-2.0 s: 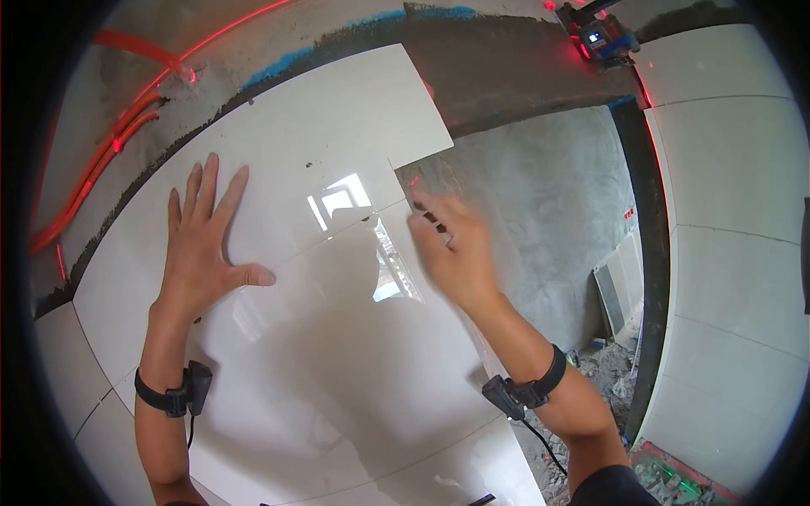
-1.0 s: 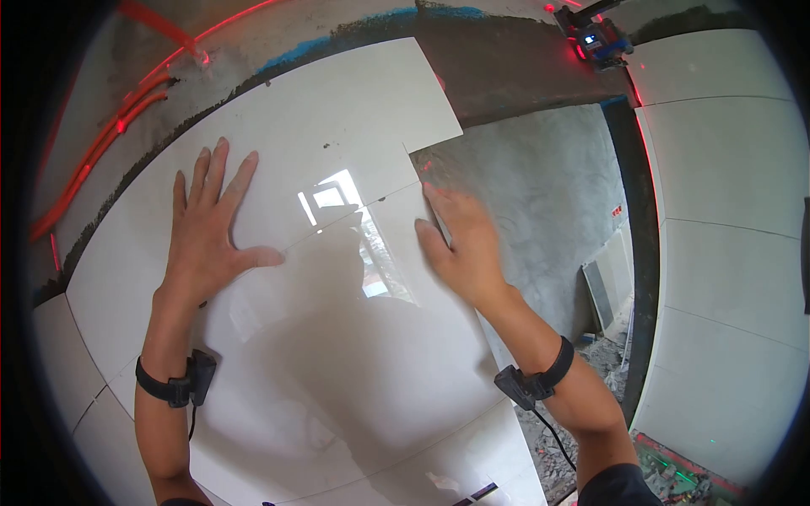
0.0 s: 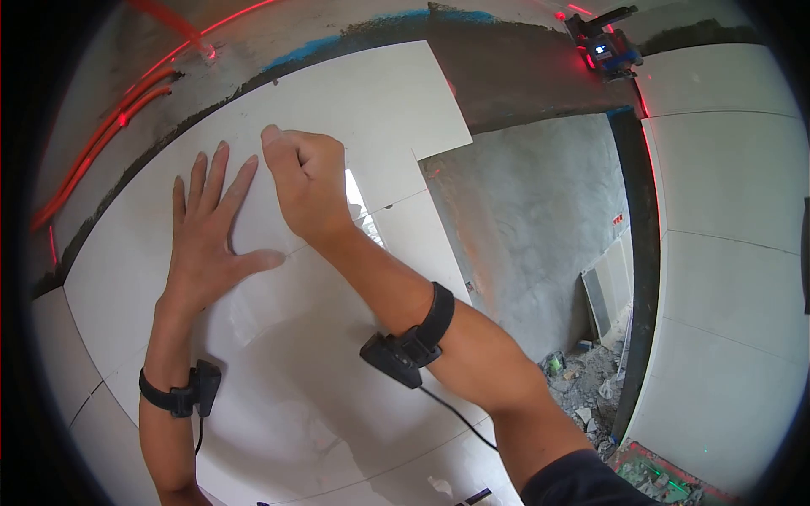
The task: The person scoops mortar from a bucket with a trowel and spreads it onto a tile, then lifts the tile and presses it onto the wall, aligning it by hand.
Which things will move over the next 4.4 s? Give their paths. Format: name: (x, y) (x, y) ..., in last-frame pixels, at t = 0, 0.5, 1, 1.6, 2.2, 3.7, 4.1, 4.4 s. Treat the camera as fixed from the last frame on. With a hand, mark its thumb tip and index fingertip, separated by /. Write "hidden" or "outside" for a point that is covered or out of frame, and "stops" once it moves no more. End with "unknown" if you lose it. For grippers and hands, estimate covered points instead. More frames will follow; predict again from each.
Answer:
large glossy white notched tile: (268, 181) (270, 179) (274, 173) (303, 150) hidden (323, 131) (339, 130) (314, 141)
right hand: (267, 138)/(281, 174) (273, 125)/(297, 164) (285, 129)/(301, 167) (389, 263)/(420, 275) (517, 125)/(538, 94) (515, 125)/(540, 105) (516, 124)/(539, 104) (515, 118)/(533, 94)

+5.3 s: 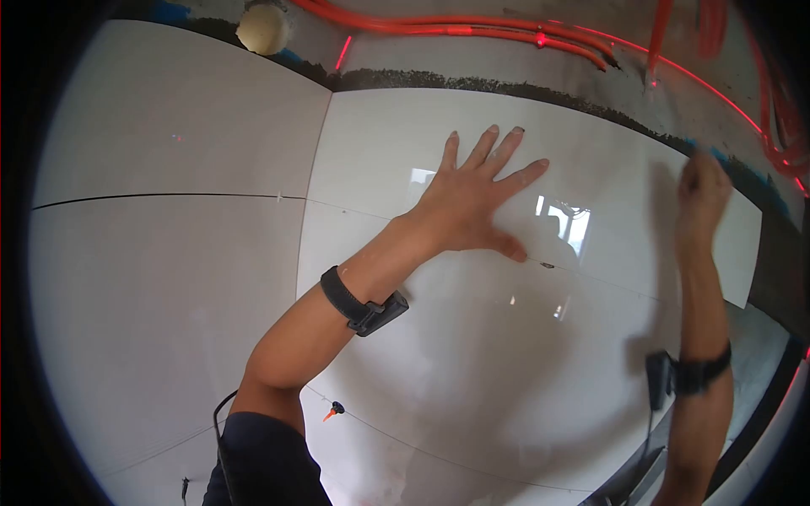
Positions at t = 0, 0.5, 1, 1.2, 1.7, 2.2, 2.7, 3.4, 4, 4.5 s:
large glossy white notched tile: (557, 180) (552, 184) (549, 183) (553, 181) (571, 190) (573, 190) (576, 188) (585, 207) (602, 200) (608, 203)
right hand: (699, 144)/(694, 179) (716, 76)/(711, 119) (717, 70)/(716, 112) (684, 98)/(681, 128) (689, 121)/(674, 132) (647, 193)/(670, 142) (653, 200)/(679, 150) (659, 206)/(683, 151) (674, 213)/(703, 158) (638, 242)/(675, 181)

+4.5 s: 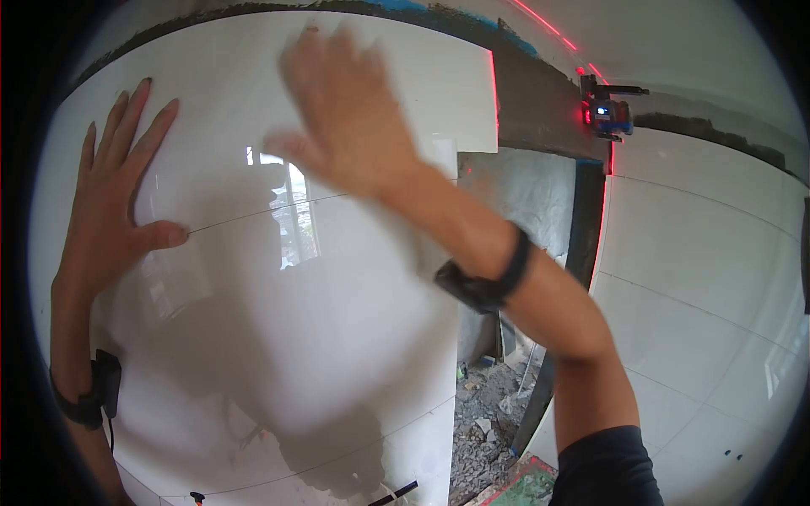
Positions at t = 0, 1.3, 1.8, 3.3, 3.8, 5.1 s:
large glossy white notched tile: (234, 111) (71, 195) hidden (69, 173) (234, 110) (253, 103)

